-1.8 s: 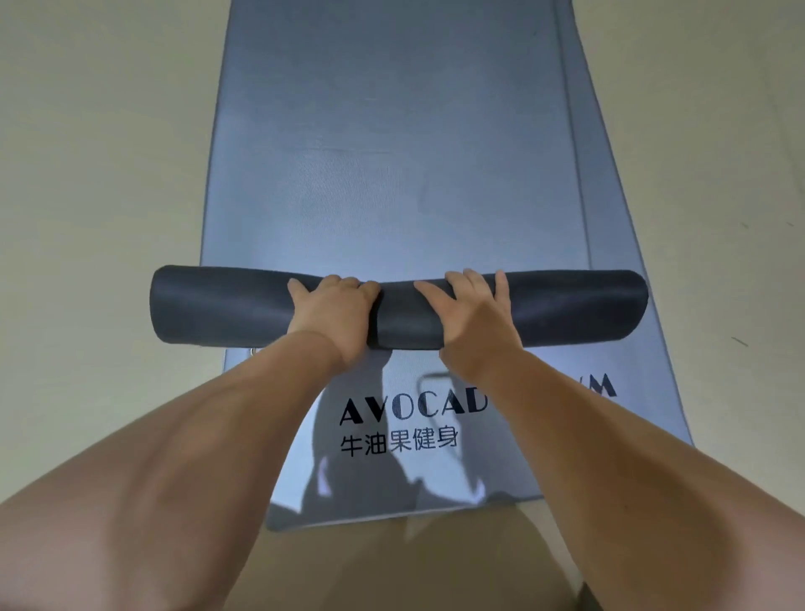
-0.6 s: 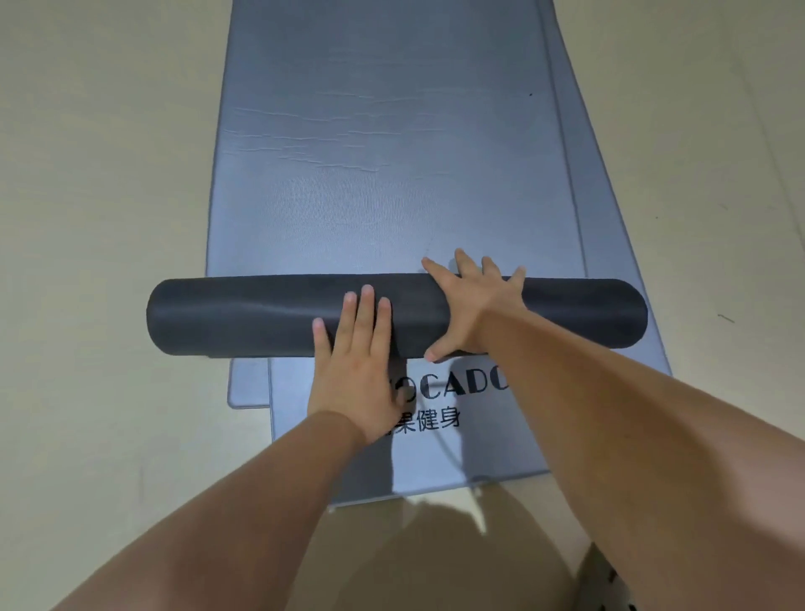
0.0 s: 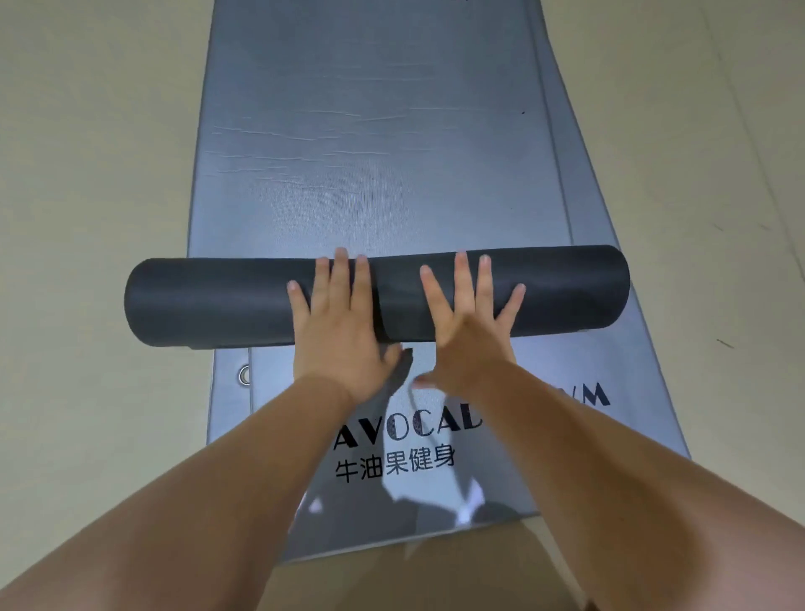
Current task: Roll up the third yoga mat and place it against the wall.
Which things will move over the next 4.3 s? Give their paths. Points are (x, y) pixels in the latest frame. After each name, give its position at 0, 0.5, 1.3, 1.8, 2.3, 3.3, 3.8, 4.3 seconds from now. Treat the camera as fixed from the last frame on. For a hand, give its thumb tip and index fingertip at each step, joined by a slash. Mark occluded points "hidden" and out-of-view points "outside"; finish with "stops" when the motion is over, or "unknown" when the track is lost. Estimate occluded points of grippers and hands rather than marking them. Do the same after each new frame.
blue-grey yoga mat with black underside: (384, 208) (383, 170) (393, 193) (393, 239) (390, 213) (384, 172) (391, 288) (391, 274)
left hand: (405, 342)/(357, 252) (379, 303)/(373, 196) (363, 317)/(381, 263) (378, 380)/(390, 316) (392, 388)/(358, 288) (350, 282)/(368, 209) (347, 433)/(374, 353) (359, 407)/(379, 317)
right hand: (406, 379)/(434, 260) (418, 315)/(411, 203) (450, 320)/(410, 262) (413, 429)/(433, 325) (409, 355)/(419, 235) (435, 283)/(412, 202) (436, 426)/(416, 344) (401, 467)/(428, 354)

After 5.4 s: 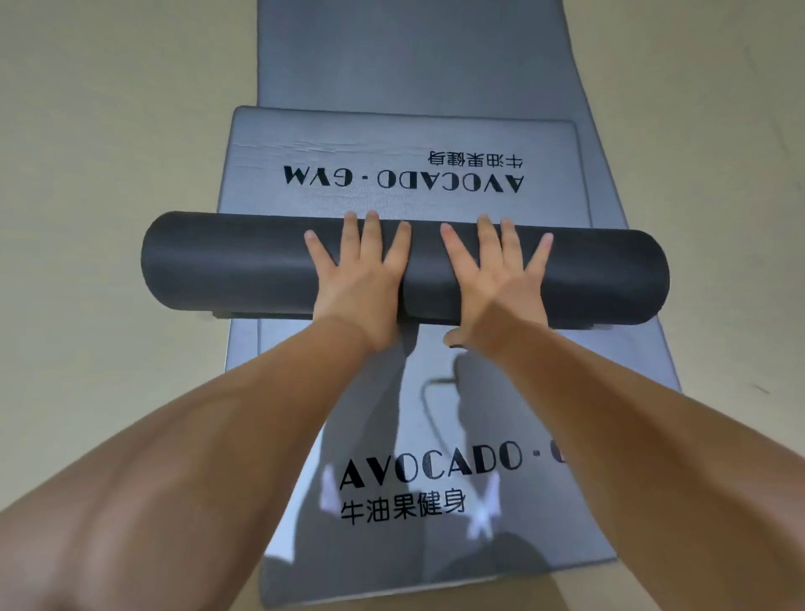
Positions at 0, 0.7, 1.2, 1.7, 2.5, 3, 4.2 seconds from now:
blue-grey yoga mat with black underside: (407, 233) (417, 287) (420, 373) (417, 322) (423, 274) (432, 395) (422, 357)
left hand: (394, 318)/(399, 218) (382, 360)/(401, 285) (391, 459)/(407, 369) (410, 418)/(390, 310) (391, 321)/(398, 227) (376, 440)/(397, 364) (417, 425)/(390, 330)
right hand: (444, 333)/(452, 219) (475, 359)/(452, 279) (432, 497)/(461, 368) (425, 318)/(463, 250) (474, 328)/(461, 223) (493, 452)/(465, 353) (484, 408)/(444, 283)

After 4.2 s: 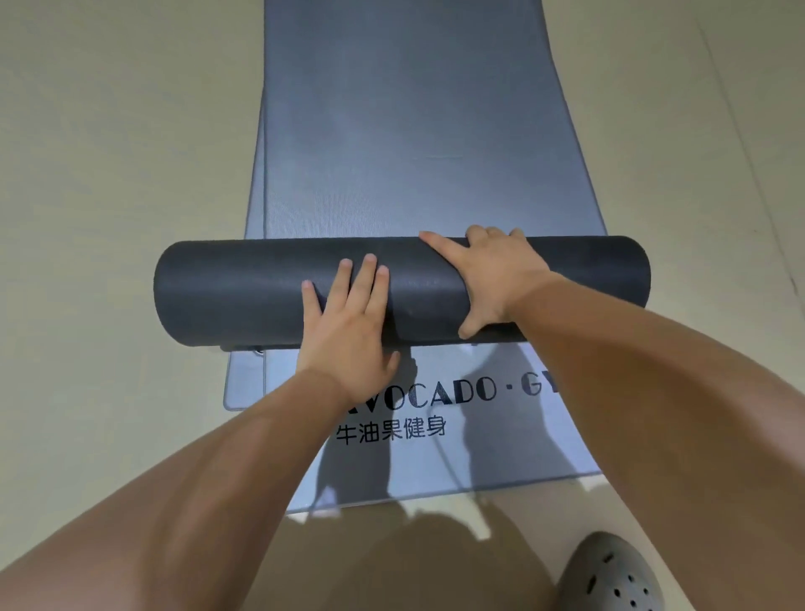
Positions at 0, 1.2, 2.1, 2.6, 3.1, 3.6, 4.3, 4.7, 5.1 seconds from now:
blue-grey yoga mat with black underside: (405, 290) (374, 294) hidden hidden hidden hidden hidden outside outside
left hand: (401, 346)/(378, 263) (373, 267)/(329, 273) unknown
right hand: (459, 336)/(425, 229) (362, 341)/(415, 224) unknown

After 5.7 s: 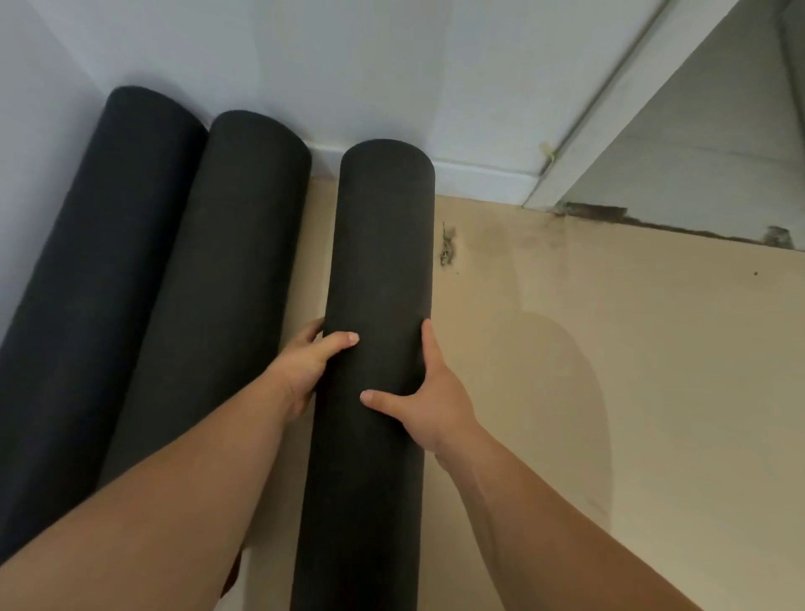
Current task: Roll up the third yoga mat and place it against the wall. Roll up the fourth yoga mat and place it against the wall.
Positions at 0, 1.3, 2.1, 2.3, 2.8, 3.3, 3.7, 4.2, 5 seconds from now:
blue-grey yoga mat with black underside: (374, 359) (317, 358) (329, 334) (329, 334) (329, 334) hidden hidden hidden hidden
left hand: (361, 336)/(338, 320) (348, 350)/(316, 275) unknown
right hand: (363, 396)/(429, 318) (301, 378)/(369, 323) unknown

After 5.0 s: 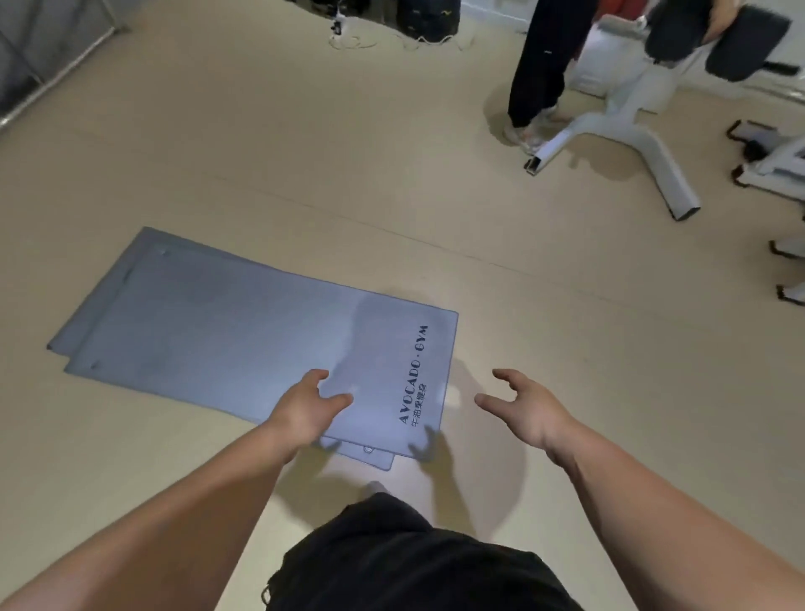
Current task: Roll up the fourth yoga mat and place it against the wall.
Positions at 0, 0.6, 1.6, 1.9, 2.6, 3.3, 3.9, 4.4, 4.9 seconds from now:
blue-grey yoga mat with black underside: (270, 343) (270, 343) (270, 343) (333, 360) (328, 368) (319, 367) (314, 371) (320, 368) (320, 370)
left hand: (349, 392)/(326, 372) (379, 362)/(350, 372) (414, 401)/(398, 404) (424, 400)/(409, 404) (428, 409)/(410, 417) (405, 400)/(401, 407) (391, 398)/(390, 397) (421, 404)/(411, 399) (415, 411)/(400, 400)
right hand: (477, 397)/(495, 371) (442, 310)/(431, 295) (432, 379)/(411, 369) (449, 371)/(419, 365) (428, 380)/(430, 379) (409, 370)/(407, 373) (430, 367)/(409, 370) (417, 375)/(398, 372) (420, 370)/(400, 372)

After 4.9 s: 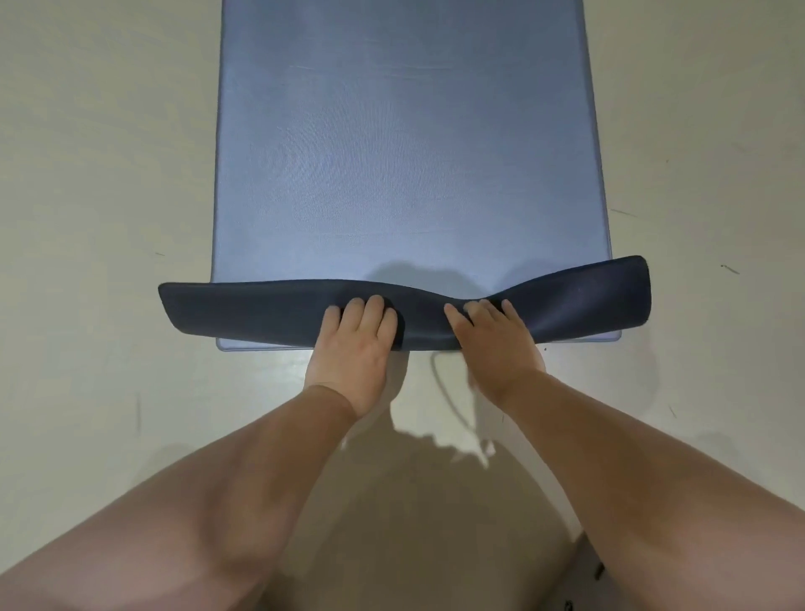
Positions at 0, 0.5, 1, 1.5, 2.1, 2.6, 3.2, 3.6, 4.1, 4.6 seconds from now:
blue-grey yoga mat with black underside: (407, 170) (405, 171) (393, 158) (402, 153) (403, 146) (398, 146) (400, 148) (402, 122) stops
left hand: (368, 366)/(379, 317) (360, 364)/(388, 336) (380, 322)/(383, 323) (385, 318)/(376, 282) (367, 292)/(376, 262) (381, 378)/(383, 299) (424, 344)/(389, 233) (404, 331)/(368, 240) (412, 294)/(370, 205) (400, 330)/(375, 248)
right hand: (479, 344)/(452, 296) (473, 358)/(445, 349) (475, 347)/(469, 298) (446, 363)/(440, 258) (465, 296)/(432, 239) (456, 306)/(421, 274) (445, 311)/(439, 238) (430, 314)/(447, 219) (453, 270)/(433, 192) (467, 283)/(429, 231)

